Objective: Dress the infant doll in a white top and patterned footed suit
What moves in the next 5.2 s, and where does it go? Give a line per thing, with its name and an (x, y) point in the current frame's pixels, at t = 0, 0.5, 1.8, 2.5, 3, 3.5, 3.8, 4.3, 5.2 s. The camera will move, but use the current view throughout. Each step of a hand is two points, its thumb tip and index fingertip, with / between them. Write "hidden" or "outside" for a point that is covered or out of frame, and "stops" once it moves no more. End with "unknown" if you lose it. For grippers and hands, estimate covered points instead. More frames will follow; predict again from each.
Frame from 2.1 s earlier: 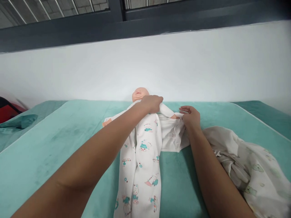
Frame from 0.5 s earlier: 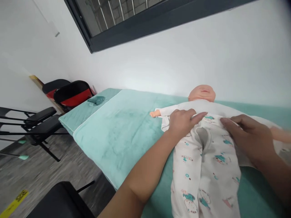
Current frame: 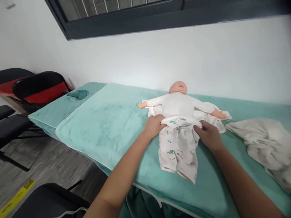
white pants with teal print: (179, 145) (179, 150) (182, 167) (182, 192) outside outside hidden (132, 187) (137, 126)
left hand: (168, 124)/(164, 123) (168, 137)/(164, 135) (174, 176)/(172, 158) (157, 187)/(172, 158) outside/(156, 197) unknown
right hand: (194, 127)/(200, 132) (194, 140)/(199, 144) (188, 179)/(188, 167) (212, 201)/(194, 173) outside outside/(209, 203) unknown

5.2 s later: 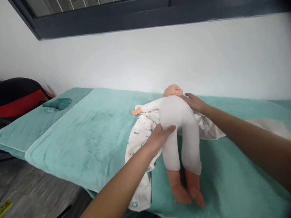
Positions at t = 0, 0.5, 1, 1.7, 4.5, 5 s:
infant doll: (176, 114) (135, 104) (121, 109) stops
white pants with teal print: (139, 148) (139, 148) (139, 148) outside hidden hidden
white baby shirt: (207, 128) (207, 128) (207, 128) (170, 164) hidden hidden
cream patterned footed suit: (281, 130) (281, 130) (281, 130) (281, 130) outside outside
left hand: (178, 126)/(175, 125) (127, 105)/(132, 110) (111, 132)/(118, 119) (176, 169)/(182, 161) (194, 168)/(196, 159) (180, 152)/(175, 143)
right hand: (180, 96)/(183, 96) (139, 86)/(140, 89) (161, 102)/(164, 104) (202, 215)/(195, 201) outside outside

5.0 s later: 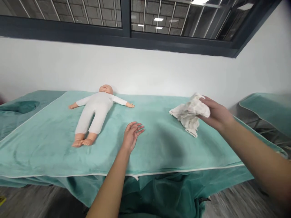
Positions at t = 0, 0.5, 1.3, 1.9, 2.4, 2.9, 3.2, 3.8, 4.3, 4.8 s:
white long-sleeved wrap top: (186, 121) (186, 121) (186, 121) (176, 107) (136, 127) (139, 132) (130, 153) (136, 157) (140, 167) (147, 158)
cream patterned footed suit: (196, 107) (144, 133) (182, 131) (201, 132) stops
left hand: (139, 126)/(137, 123) (146, 132)/(144, 127) (142, 130)/(143, 127) (143, 130)/(144, 129) (133, 126)/(135, 123) (143, 133)/(142, 122) (142, 125)/(147, 123) (134, 133)/(142, 131) (138, 135)/(140, 127) (138, 111)/(143, 108)
right hand: (199, 101)/(198, 101) (151, 137)/(147, 124) (186, 128)/(185, 125) (179, 100)/(179, 99) (159, 133)/(157, 126) (165, 123)/(165, 115) (147, 126)/(139, 116) (147, 136)/(148, 125) (154, 122)/(159, 121) (150, 118)/(147, 113)

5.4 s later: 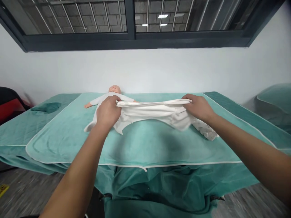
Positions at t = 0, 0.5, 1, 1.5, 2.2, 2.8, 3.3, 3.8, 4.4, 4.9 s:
white long-sleeved wrap top: (152, 113) (154, 126) (152, 124) (154, 115) (153, 117) (156, 116) (157, 115) (158, 115) (154, 115) (153, 115)
left hand: (120, 104)/(122, 103) (141, 120)/(145, 118) (141, 115)/(140, 111) (148, 107)/(144, 103) (145, 108)/(142, 104) (145, 115)/(142, 110) (145, 116)/(144, 111) (144, 115)/(144, 112) (135, 118)/(138, 113) (122, 113)/(127, 110)
right hand: (186, 104)/(181, 103) (165, 120)/(161, 118) (158, 116)/(159, 109) (160, 107)/(161, 102) (158, 107)/(159, 105) (171, 115)/(172, 111) (184, 110)/(186, 112) unknown

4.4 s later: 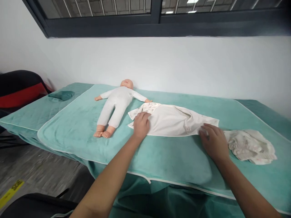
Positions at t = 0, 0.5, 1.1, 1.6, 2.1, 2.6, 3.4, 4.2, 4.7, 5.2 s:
left hand: (145, 120)/(150, 115) (132, 112)/(137, 109) (143, 134)/(147, 134) (139, 136)/(143, 136) (139, 136)/(142, 138) (139, 136)/(142, 138) (138, 136)/(142, 138) (139, 135)/(142, 137) (141, 130)/(140, 126) (137, 128)/(138, 126)
right hand: (201, 132)/(200, 127) (181, 138)/(175, 136) (182, 141)/(179, 140) (182, 143)/(179, 143) (183, 143)/(181, 144) (184, 142)/(182, 139) (194, 137)/(193, 134) (149, 114)/(153, 111) (152, 114)/(156, 109) (153, 111)/(153, 107)

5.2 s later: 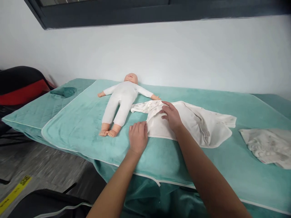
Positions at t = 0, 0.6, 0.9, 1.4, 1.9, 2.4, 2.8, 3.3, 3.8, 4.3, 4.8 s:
infant doll: (124, 94) (124, 94) (124, 94) (124, 94) (124, 94) (122, 95) (126, 86) (179, 112) (186, 117) (186, 121) (187, 116)
white long-sleeved wrap top: (184, 122) (182, 123) (158, 121) stops
left hand: (145, 126)/(146, 124) (148, 130)/(151, 130) (148, 129)/(149, 133) (146, 131)/(149, 133) (119, 124)/(119, 117) (119, 125)/(112, 124) (122, 125)/(117, 123) (182, 171)/(174, 160) (191, 178)/(185, 166) (151, 118)/(152, 117) (150, 109)/(149, 110)
right hand: (162, 107)/(162, 103) (149, 117)/(150, 105) (148, 116)/(148, 106) (179, 113)/(182, 108) (158, 96)/(160, 92) (127, 82)/(130, 86) (133, 73)/(131, 78) (185, 90)/(180, 94) unknown

